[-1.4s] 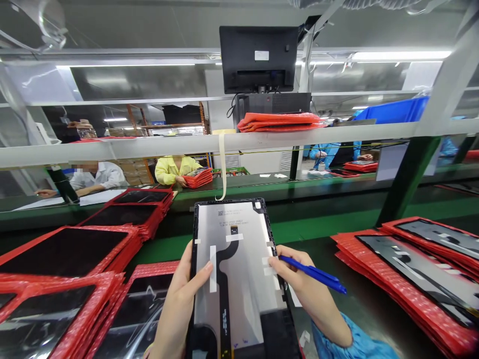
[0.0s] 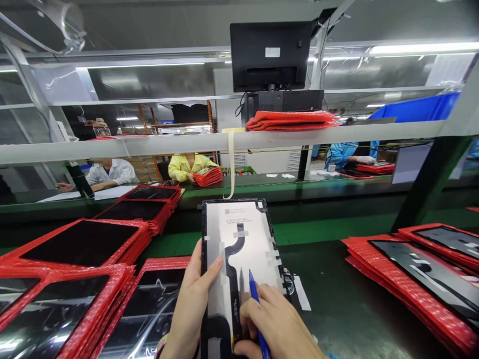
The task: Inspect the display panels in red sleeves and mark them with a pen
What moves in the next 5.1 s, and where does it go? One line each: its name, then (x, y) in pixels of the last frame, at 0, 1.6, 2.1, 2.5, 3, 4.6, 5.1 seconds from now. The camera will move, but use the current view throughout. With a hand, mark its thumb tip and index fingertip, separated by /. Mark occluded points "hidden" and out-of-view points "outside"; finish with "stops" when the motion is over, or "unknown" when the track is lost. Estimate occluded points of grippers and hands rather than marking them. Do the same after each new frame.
blue pen: (258, 314) (357, 305) (343, 290) (322, 312) (279, 286) (319, 317) (361, 334)
display panel with clear film: (239, 279) (276, 274) (245, 265) (210, 241) (198, 252) (211, 241) (219, 274)
left hand: (221, 250)/(207, 233) (219, 261)/(217, 270) (190, 250)/(188, 248) (160, 256)/(160, 259) (189, 295)/(182, 304) (158, 256)/(159, 256) unknown
right hand: (237, 337)/(247, 331) (323, 296)/(292, 263) (313, 263)/(295, 253) (270, 304)/(270, 239) (250, 287)/(284, 233) (282, 309)/(275, 242) (289, 290)/(286, 298)

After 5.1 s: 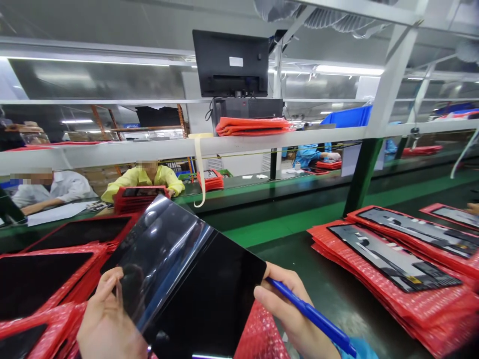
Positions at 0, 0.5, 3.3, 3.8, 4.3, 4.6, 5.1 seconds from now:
blue pen: (311, 315) (312, 314) (299, 260) (295, 258) (294, 264) (298, 258) (295, 250)
display panel with clear film: (183, 289) (183, 298) (238, 294) (243, 293) (221, 295) (219, 305) (225, 308)
right hand: (253, 290)/(252, 298) (252, 311)/(263, 335) (275, 256)/(283, 247) (272, 257)/(281, 248) (260, 251)/(268, 248) (270, 247)/(276, 241) (268, 242)/(275, 231)

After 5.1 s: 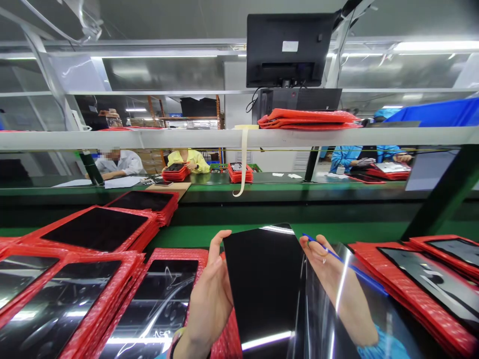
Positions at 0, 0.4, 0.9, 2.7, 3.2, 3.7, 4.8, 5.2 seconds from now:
blue pen: (346, 264) (327, 270) (315, 272) (306, 309) (313, 324) (308, 332) (367, 306) (372, 305)
display panel with clear film: (271, 299) (279, 303) (277, 312) (207, 343) (159, 324) (167, 300) stops
display panel with clear film: hidden hidden hidden (277, 322) (277, 322) (277, 322) (271, 304) (265, 286)
red bubble-wrap sleeve: (227, 339) (227, 339) (227, 339) (241, 315) (193, 320) (170, 254) stops
left hand: (222, 253)/(220, 229) (235, 255)/(227, 228) (228, 254)/(228, 247) (179, 293)/(183, 280) (133, 301)/(139, 286) (223, 316)/(223, 302) (245, 270)/(231, 244) (232, 255)/(213, 230)
right hand: (313, 247)/(320, 238) (297, 253)/(304, 234) (296, 258)/(298, 256) (284, 295)/(278, 284) (296, 296)/(279, 296) (280, 329)/(297, 342) (334, 269)/(316, 263) (315, 275)/(297, 266)

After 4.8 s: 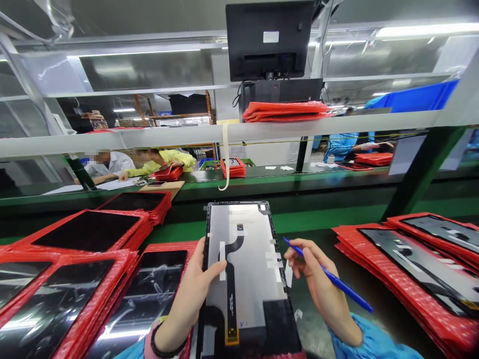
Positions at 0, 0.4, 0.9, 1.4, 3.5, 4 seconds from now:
blue pen: (329, 275) (326, 271) (310, 276) (307, 276) hidden (291, 290)
display panel with clear film: (243, 279) (230, 262) (231, 254) (231, 255) (234, 247) (200, 227)
left hand: (226, 255)/(216, 234) (209, 240)/(196, 221) (214, 245)/(198, 227) (213, 245)/(200, 227) (185, 239)/(184, 240) (150, 249)/(151, 248)
right hand: (304, 246)/(291, 243) (280, 251)/(269, 246) (267, 252)/(275, 264) (264, 250)/(277, 263) unknown

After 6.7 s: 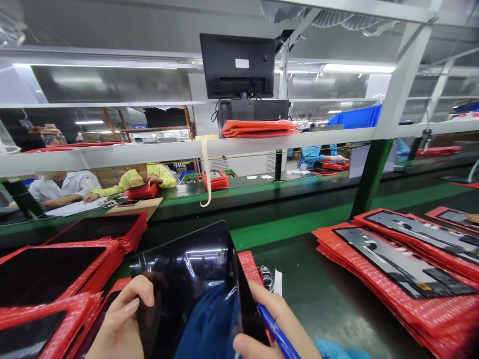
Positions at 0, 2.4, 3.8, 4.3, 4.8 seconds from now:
blue pen: (277, 332) (289, 266) (276, 257) (283, 262) (281, 271)
display panel with clear film: (196, 299) (228, 301) (224, 311) (235, 317) (232, 321)
left hand: (137, 297)/(142, 306) (204, 317)/(191, 268) (172, 267)/(188, 248) (206, 267)/(199, 252) (205, 273)/(205, 268)
right hand: outside/(223, 288) (259, 255)/(273, 251) (251, 256)/(261, 245) (265, 250)/(269, 245) (264, 265)/(263, 265)

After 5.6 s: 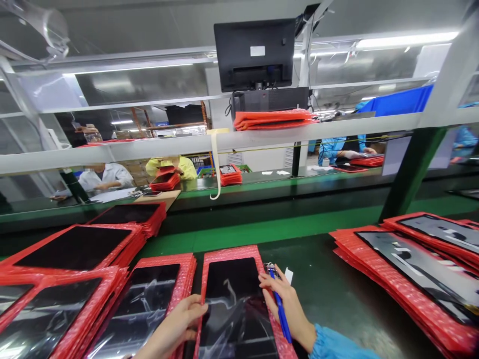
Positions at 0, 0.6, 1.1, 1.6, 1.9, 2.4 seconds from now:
blue pen: (280, 307) (290, 307) (292, 307) (286, 318) (285, 318) (289, 309)
display panel with clear film: (236, 309) (171, 317) (132, 326) stops
red bubble-wrap sleeve: (269, 309) (217, 311) (175, 318) (175, 310) stops
left hand: (211, 303)/(205, 304) (154, 294)/(153, 286) (116, 304)/(119, 289) (204, 325)/(207, 308) (205, 315)/(207, 299) (232, 307)/(232, 284)
right hand: (266, 290)/(260, 290) (272, 283)/(264, 278) (278, 284)/(261, 279) (258, 321)/(275, 333) (262, 326)/(275, 334) (261, 298)/(270, 314)

